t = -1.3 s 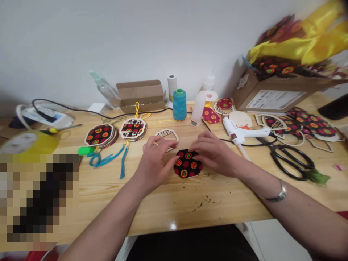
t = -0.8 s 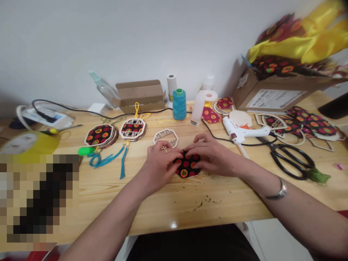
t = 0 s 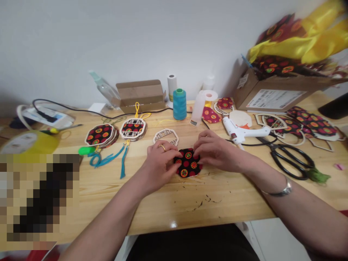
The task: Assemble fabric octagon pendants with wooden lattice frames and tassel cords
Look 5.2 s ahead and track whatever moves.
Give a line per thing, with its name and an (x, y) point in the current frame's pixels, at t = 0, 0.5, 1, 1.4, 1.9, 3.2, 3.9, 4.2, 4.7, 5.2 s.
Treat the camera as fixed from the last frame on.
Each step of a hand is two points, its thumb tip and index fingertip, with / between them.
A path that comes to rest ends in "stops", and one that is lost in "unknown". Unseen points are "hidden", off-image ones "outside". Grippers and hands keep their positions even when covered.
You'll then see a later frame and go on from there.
black patterned fabric octagon: (189, 162) (189, 162) (188, 163) (188, 162) (187, 163) (187, 162) (186, 159) (184, 155) stops
bare wooden lattice frame: (166, 139) (166, 139) (166, 139) (166, 139) (166, 139) (166, 139) (163, 140) (166, 137) (157, 139) (156, 138)
left hand: (179, 162)/(182, 159) (181, 165)/(181, 167) (183, 168)/(182, 168) (181, 167)/(181, 168) (179, 166)/(177, 161) (166, 150)/(165, 142) (162, 151)/(162, 138) (164, 149)/(162, 136) (158, 148)/(156, 138) (187, 165)/(174, 136)
right hand: (199, 163)/(194, 160) (198, 165)/(199, 168) (194, 172)/(196, 174) (193, 173)/(193, 174) (197, 164)/(192, 159) (197, 177)/(184, 148) (195, 170)/(186, 145) (193, 163)/(187, 141) (193, 162)/(187, 139) (199, 152)/(189, 134)

